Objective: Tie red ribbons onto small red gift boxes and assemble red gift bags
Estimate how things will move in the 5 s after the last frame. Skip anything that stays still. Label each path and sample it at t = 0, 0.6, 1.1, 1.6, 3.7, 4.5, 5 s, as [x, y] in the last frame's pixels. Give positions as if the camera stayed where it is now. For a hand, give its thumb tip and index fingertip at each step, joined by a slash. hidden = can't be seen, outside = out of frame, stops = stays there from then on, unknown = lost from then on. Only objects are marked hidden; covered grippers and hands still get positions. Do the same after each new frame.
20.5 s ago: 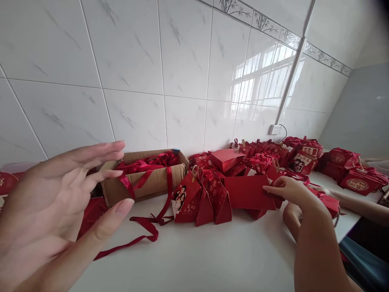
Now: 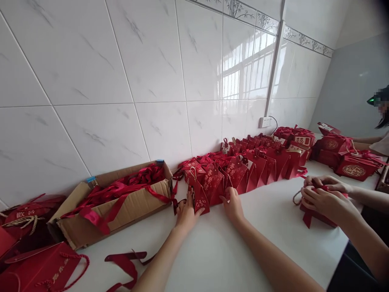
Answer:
red satin ribbon: [128, 272] [128, 272] [128, 272] [128, 272] hidden [179, 237] [173, 241]
right hand: [223, 194]/[224, 190] [218, 196]/[222, 187] [236, 189]/[237, 186] [237, 192]/[239, 192] unknown

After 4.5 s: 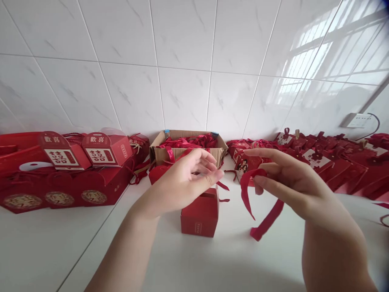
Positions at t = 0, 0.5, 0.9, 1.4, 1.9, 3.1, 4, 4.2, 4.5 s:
red satin ribbon: [258, 180] [250, 181] [248, 212] [249, 211] [248, 213] [244, 212] [242, 210] stops
left hand: [227, 175]/[219, 168] [218, 162]/[217, 154] [229, 180]/[231, 164] [206, 191]/[208, 187] [199, 202]/[202, 203] [204, 199]/[210, 199] [211, 197]/[212, 197] [212, 192]/[211, 198] [215, 190]/[209, 200]
right hand: [254, 178]/[241, 154] [252, 183]/[246, 167] [234, 167]/[219, 187] [233, 182]/[240, 193] [239, 193]/[247, 203] [243, 194]/[251, 204] [230, 191]/[238, 201] stops

